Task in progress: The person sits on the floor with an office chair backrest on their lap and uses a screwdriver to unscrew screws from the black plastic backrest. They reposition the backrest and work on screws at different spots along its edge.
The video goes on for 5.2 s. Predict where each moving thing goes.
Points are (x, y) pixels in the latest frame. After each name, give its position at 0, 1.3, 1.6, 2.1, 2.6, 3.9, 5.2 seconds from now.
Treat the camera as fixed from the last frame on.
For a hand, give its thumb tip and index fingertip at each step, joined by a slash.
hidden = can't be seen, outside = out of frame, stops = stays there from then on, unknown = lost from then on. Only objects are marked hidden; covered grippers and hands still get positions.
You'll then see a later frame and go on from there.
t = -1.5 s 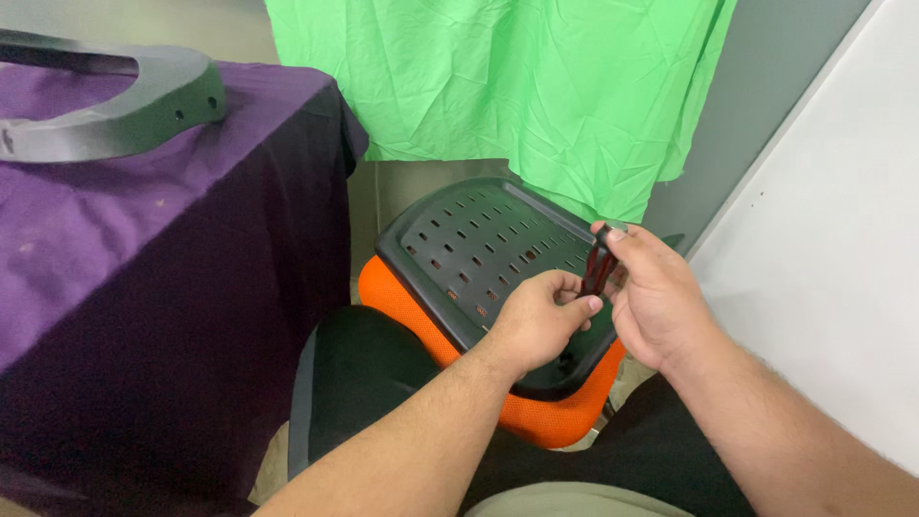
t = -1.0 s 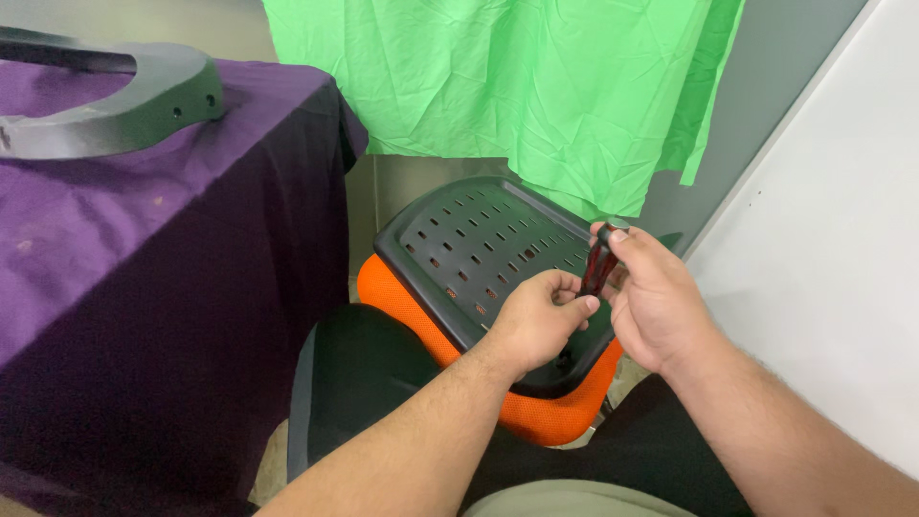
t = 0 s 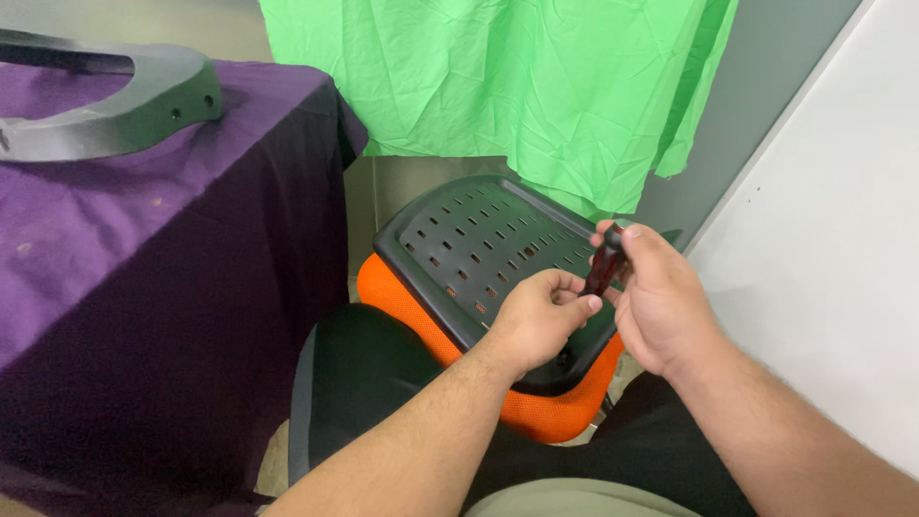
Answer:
red and black screwdriver: (603, 267) (585, 276) (584, 277) (586, 273) (593, 267) (611, 261) (603, 258)
left hand: (595, 304)/(584, 294) (557, 366)/(553, 356) (557, 367)/(554, 355) (564, 346)/(562, 328) (589, 305)/(583, 284) (600, 296)/(597, 277) (597, 301)/(574, 283)
right hand: (633, 231)/(610, 228) (608, 248)/(585, 226) (605, 245)/(577, 224) (607, 242)/(581, 214) (620, 237)/(601, 224) (641, 228)/(621, 232) (623, 231)/(608, 227)

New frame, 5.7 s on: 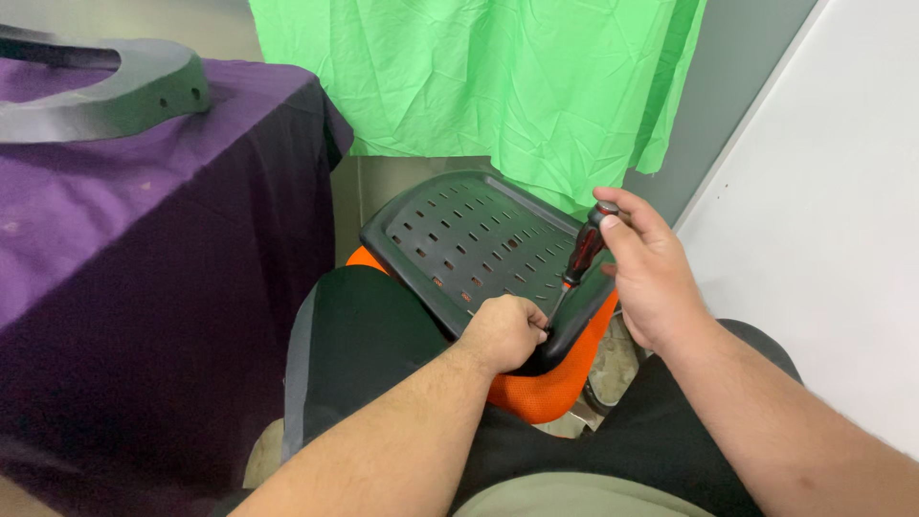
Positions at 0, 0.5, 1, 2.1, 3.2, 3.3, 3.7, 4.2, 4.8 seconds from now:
red and black screwdriver: (584, 251) (586, 251) (586, 253) (581, 244) (575, 245) (574, 245) (585, 247) (569, 303) (566, 311)
left hand: (543, 338)/(542, 326) (543, 341)/(537, 330) (540, 337)/(544, 326) (545, 339)/(534, 329) (549, 342)/(535, 333) (550, 342)/(535, 332) (507, 330)/(511, 322) (481, 333)/(479, 327) (474, 329)/(475, 316)
right hand: (608, 221)/(596, 195) (602, 224)/(600, 190) (600, 219)/(593, 194) (611, 218)/(595, 192) (572, 246)/(575, 191) (566, 244)/(571, 189) (584, 250)/(587, 209) (575, 306)/(578, 277) (571, 311)/(572, 292)

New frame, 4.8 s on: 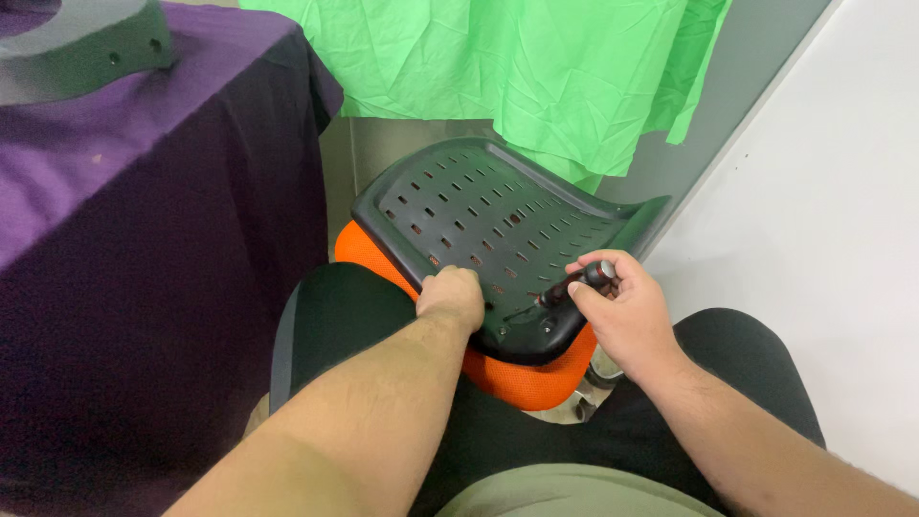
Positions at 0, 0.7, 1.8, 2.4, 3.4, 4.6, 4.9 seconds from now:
red and black screwdriver: (569, 287) (573, 286) (508, 276) (614, 222) (628, 213) (654, 243) (639, 243)
black perforated plastic backrest: (494, 237) (495, 235) (490, 227) (488, 212) (489, 207) (523, 201) (526, 197)
office chair with orange seat: (528, 383) (528, 383) (496, 367) (542, 331) (575, 300) (517, 290) (499, 284)
left hand: (468, 302)/(469, 288) (509, 288)/(498, 289) (501, 318)/(474, 296) (558, 274)/(541, 257) (575, 259)/(580, 247) (601, 267)/(602, 258) (584, 264)/(587, 254)
right hand: (573, 288)/(576, 266) (574, 289)/(576, 270) (504, 284)/(502, 258) (621, 234)/(628, 211) (640, 226)/(643, 201) (665, 259)/(667, 233) (649, 249)/(649, 230)

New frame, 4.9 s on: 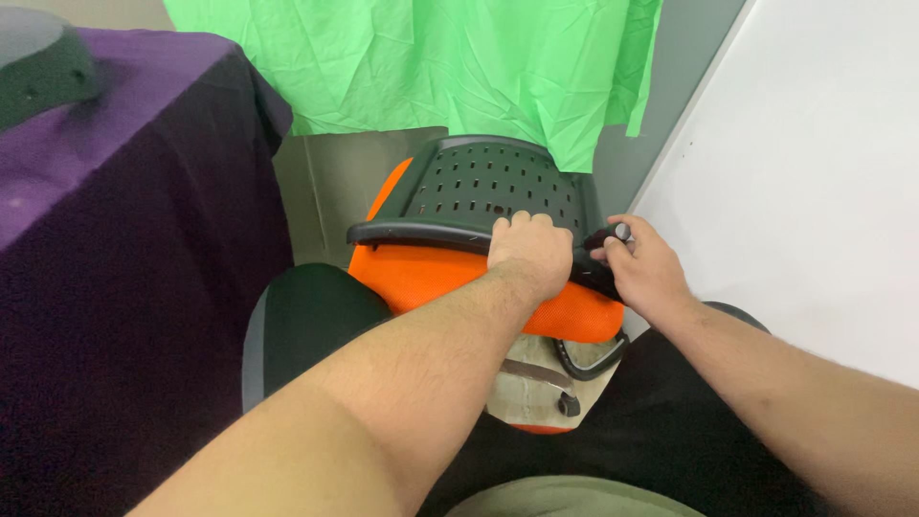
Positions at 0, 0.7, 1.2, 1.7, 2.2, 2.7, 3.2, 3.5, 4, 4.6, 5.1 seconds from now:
red and black screwdriver: (603, 236) (545, 253) (550, 273) (557, 277) (564, 285) (570, 275) (548, 262) (543, 249) (559, 262) (551, 231) (534, 224)
black perforated plastic backrest: (491, 201) (544, 237) (554, 240) (558, 235) (558, 240) (560, 238) (560, 238) (560, 238) (560, 238) (564, 245) (568, 245)
office chair with orange seat: (467, 281) (492, 344) (495, 350) (514, 363) stops
left hand: (553, 259)/(555, 250) (520, 257)/(500, 245) (509, 273)/(493, 295) (519, 280)/(505, 294) (516, 294)/(506, 304) (527, 280)/(536, 259) (552, 299)/(563, 228) (558, 289)/(571, 250) (539, 267)/(552, 247) (539, 245)/(534, 229) (532, 247)/(519, 227)
right hand: (612, 239)/(611, 222) (553, 258)/(549, 240) (558, 276)/(567, 265) (569, 286)/(566, 270) (573, 294)/(568, 277) (570, 289)/(566, 273) (558, 288)/(551, 277) (561, 287)/(556, 281) (576, 274)/(571, 269) (623, 248)/(589, 242) (544, 335)/(530, 313)

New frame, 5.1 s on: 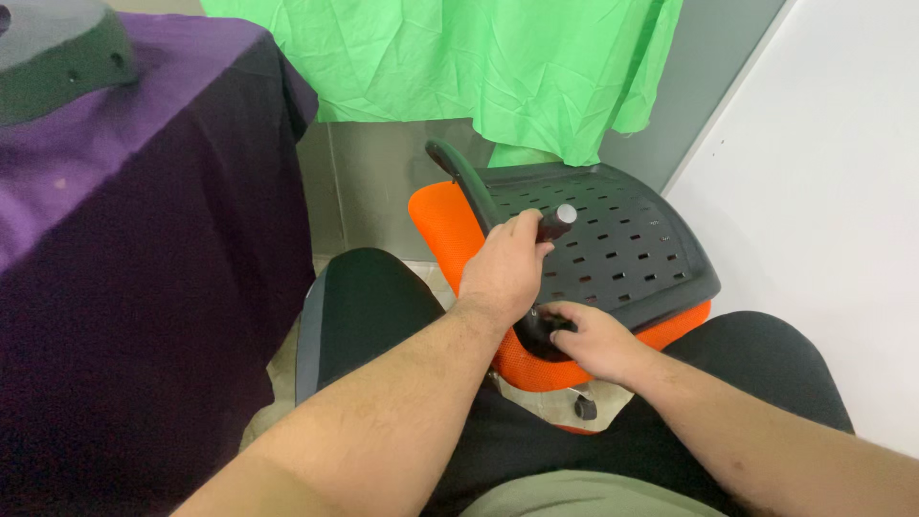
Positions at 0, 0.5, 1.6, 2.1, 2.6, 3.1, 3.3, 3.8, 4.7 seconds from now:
red and black screwdriver: (551, 224) (556, 233) (554, 222) (597, 274) (618, 284) (605, 285) (612, 286) (610, 295) (615, 301)
black perforated plastic backrest: (586, 247) (580, 245) (587, 249) (577, 249) (589, 230) (606, 224) (590, 226) (595, 213) (585, 186)
left hand: (548, 247)/(537, 226) (553, 258)/(541, 235) (575, 236)/(538, 212) (522, 252)/(510, 236) (523, 258)/(511, 224) (523, 256)/(515, 219) (520, 253)/(512, 220) (518, 254)/(511, 220) (508, 252)/(504, 212)
right hand: (556, 337)/(542, 314) (559, 330)/(548, 331) (540, 275)/(531, 264) (563, 307)/(568, 300) (585, 301)/(578, 286) (582, 299)/(575, 285) (587, 301)/(579, 287) (586, 302)/(581, 285) (589, 296)/(591, 275)

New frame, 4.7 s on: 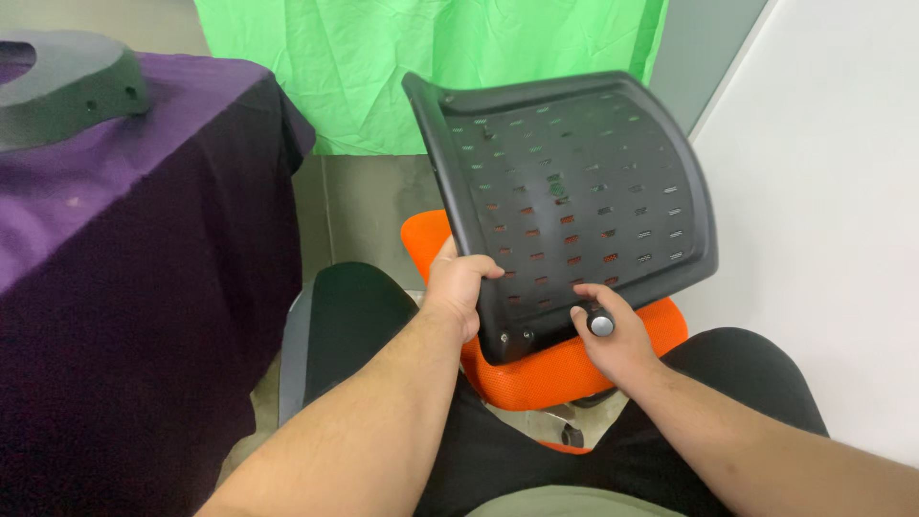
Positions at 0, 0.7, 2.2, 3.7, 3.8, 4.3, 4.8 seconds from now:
red and black screwdriver: (597, 319) (580, 257) (541, 299) (473, 221) (474, 223) (474, 220) (509, 237)
black perforated plastic backrest: (567, 208) (571, 231) (561, 266) (552, 268) (553, 269) (556, 273) (566, 270)
left hand: (494, 270)/(491, 232) (503, 273)/(501, 236) (513, 266)/(490, 246) (489, 230)/(472, 220) (490, 232)/(472, 220) (492, 228)/(474, 219) (521, 255)/(505, 230)
right hand: (573, 314)/(575, 293) (591, 290)/(599, 279) (566, 317)/(556, 317) (503, 266)/(485, 261) (499, 269)/(478, 261) (513, 267)/(512, 258) (538, 300)/(536, 300)

